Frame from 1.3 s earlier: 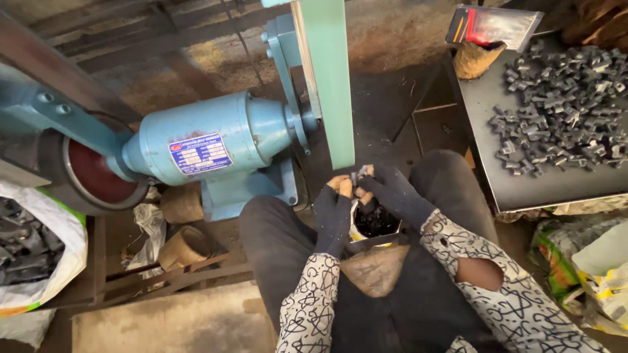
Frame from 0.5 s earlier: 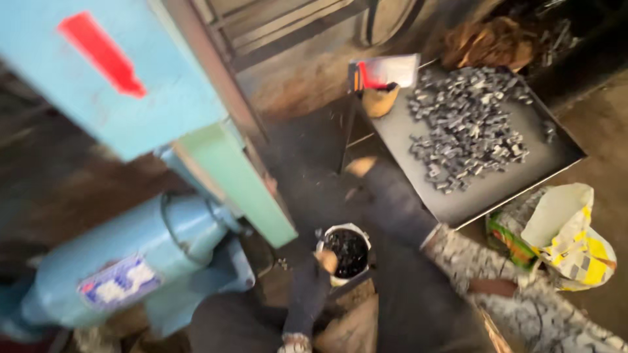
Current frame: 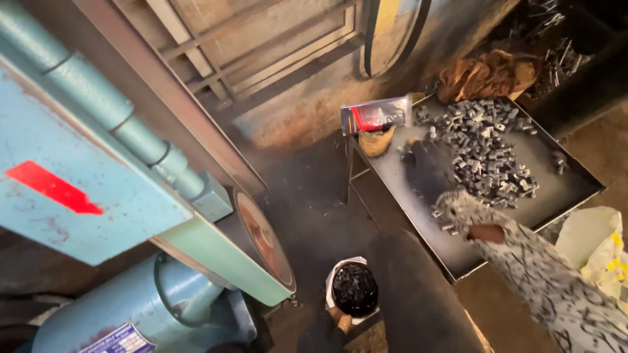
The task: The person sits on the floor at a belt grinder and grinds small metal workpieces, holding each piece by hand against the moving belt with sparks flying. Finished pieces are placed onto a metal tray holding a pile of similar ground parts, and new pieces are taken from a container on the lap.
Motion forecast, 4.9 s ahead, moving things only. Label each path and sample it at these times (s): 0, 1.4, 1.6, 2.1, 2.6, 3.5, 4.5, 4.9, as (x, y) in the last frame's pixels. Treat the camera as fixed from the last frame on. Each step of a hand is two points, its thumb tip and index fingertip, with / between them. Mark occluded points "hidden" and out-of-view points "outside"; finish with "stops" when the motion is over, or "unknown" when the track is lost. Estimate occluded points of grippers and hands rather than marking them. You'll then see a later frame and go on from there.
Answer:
small grey metal workpiece: hidden (302, 286) (302, 289) (307, 279) (303, 292) (316, 293) (305, 282) (311, 272)
left hand: (341, 305)/(338, 300) (295, 289)/(305, 290) (299, 301)/(301, 288) (303, 295)/(305, 289) (299, 297)/(305, 285) (303, 294)/(310, 285) stops
right hand: (404, 153)/(409, 144) (306, 300)/(303, 300) (309, 307)/(305, 302) (313, 287)/(310, 288) (309, 305)/(303, 306) (326, 294)/(316, 284) (314, 278)/(314, 278) (319, 271)/(313, 270)

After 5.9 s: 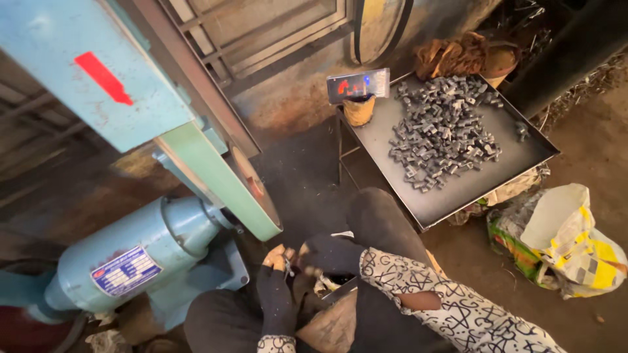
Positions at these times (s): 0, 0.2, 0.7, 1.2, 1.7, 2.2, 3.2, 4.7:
small grey metal workpiece: (289, 265) (293, 261) (291, 239) (297, 234) (293, 232) (293, 239) (300, 241) hidden
left hand: (280, 258)/(284, 249) (284, 254)/(288, 245) (281, 248)/(287, 243) (292, 246)/(290, 243) (293, 250)/(295, 244) (285, 245)/(286, 238) (295, 252)/(288, 243) (325, 253)/(323, 246)
right hand: (302, 258)/(303, 260) (292, 275)/(293, 277) (294, 252)/(289, 252) (299, 242)/(300, 247) (301, 239)/(296, 234) (299, 244)/(298, 248) (305, 247)/(305, 249) (373, 162)/(377, 155)

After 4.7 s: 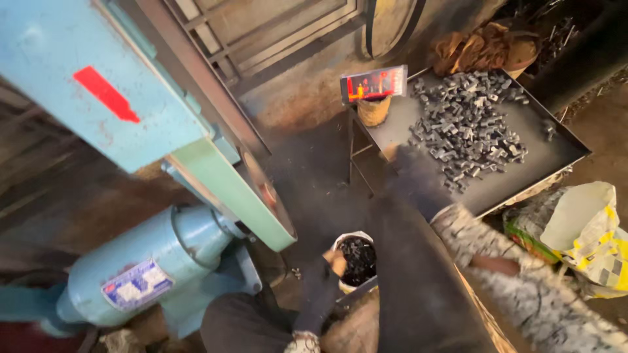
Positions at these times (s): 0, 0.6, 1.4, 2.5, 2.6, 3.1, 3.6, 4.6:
small grey metal workpiece: hidden hidden (305, 247) (304, 245) (303, 242) (317, 236) (307, 243) hidden
left hand: (340, 260)/(337, 252) (302, 260)/(310, 252) (300, 256)/(301, 245) (298, 249)/(303, 243) (296, 248)/(302, 244) (309, 245)/(309, 239) (300, 258)/(293, 250) (340, 265)/(336, 261)
right hand: (388, 163)/(392, 156) (305, 285)/(307, 289) (315, 257)/(317, 255) (310, 247)/(308, 252) (311, 245)/(307, 245) (326, 242)/(323, 234) (313, 248)/(310, 252) (382, 175)/(387, 157)

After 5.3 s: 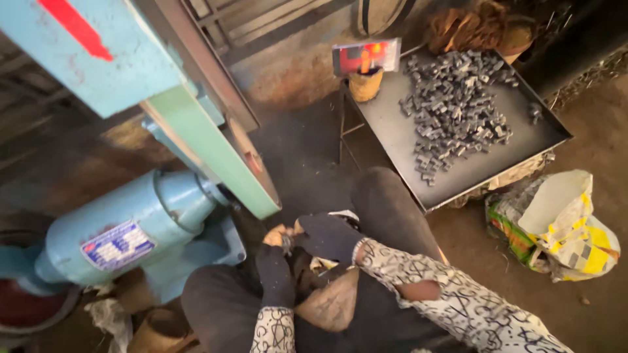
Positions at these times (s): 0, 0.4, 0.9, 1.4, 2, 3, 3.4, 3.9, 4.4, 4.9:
small grey metal workpiece: (287, 241) (290, 227) (290, 218) (294, 212) (291, 219) (297, 222) (290, 212) (304, 208) hidden hidden
left hand: (276, 233)/(287, 226) (278, 229)/(283, 220) (284, 226)/(290, 222) (289, 221)/(296, 228) (287, 224)/(292, 217) (289, 228)/(284, 221) (285, 219)/(292, 220) (300, 225)/(303, 221) (331, 244)/(325, 240) (281, 232)/(289, 225)
right hand: (295, 240)/(294, 231) (294, 238)/(296, 245) (293, 230)/(296, 235) (298, 220)/(295, 221) (299, 223)/(295, 230) (301, 228)/(299, 224) (294, 213)/(294, 219) (317, 201)/(312, 199) (396, 130)/(395, 121) (303, 233)/(300, 217)

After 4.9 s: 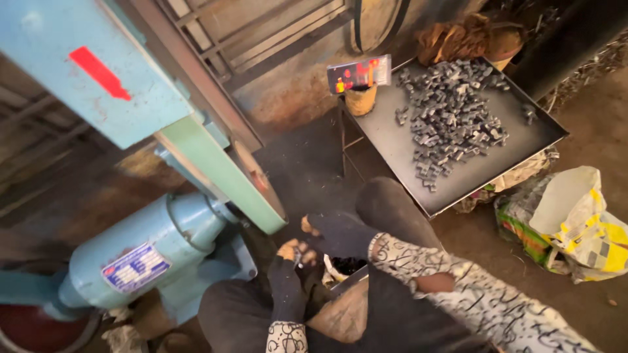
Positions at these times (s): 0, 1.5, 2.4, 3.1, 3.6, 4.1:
small grey metal workpiece: (298, 256) (302, 226) (304, 228) (303, 234) (306, 219) hidden
left hand: (290, 247)/(298, 239) (298, 238)/(303, 237) (296, 234)/(301, 233) (300, 243)/(293, 236) (300, 233)/(302, 230) (346, 263)/(338, 264)
right hand: (311, 246)/(308, 231) (307, 235)/(305, 235) (312, 232)/(312, 230) (306, 236)/(306, 242) (311, 220)/(308, 223) (391, 123)/(407, 106)

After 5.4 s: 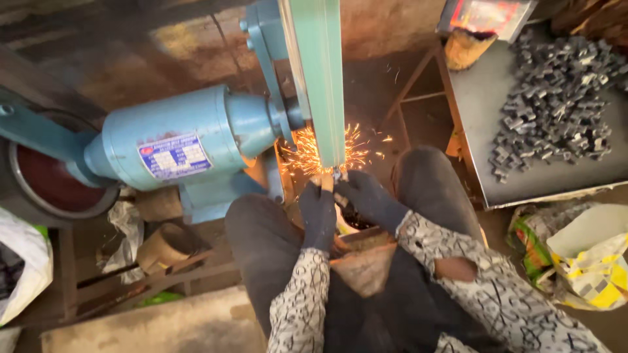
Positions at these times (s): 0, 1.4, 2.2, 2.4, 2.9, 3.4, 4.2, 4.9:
small grey metal workpiece: (338, 176) (336, 172) (348, 179) (339, 170) (348, 164) hidden hidden hidden
small grey metal workpiece: hidden hidden hidden hidden hidden hidden (336, 194) (337, 175)
left hand: (329, 178)/(335, 177) (329, 176)/(333, 175) (338, 187)/(332, 176) (333, 176)/(340, 173) (340, 185)/(339, 183) (375, 213)/(365, 206) (329, 186)/(334, 179) (330, 180)/(334, 175)
right hand: (337, 187)/(339, 193) (347, 177)/(349, 178) (353, 185)/(352, 189) (346, 170)/(348, 175) (357, 161)/(352, 160) (473, 145)/(486, 132) (340, 206)/(336, 206) (337, 186)/(334, 191)

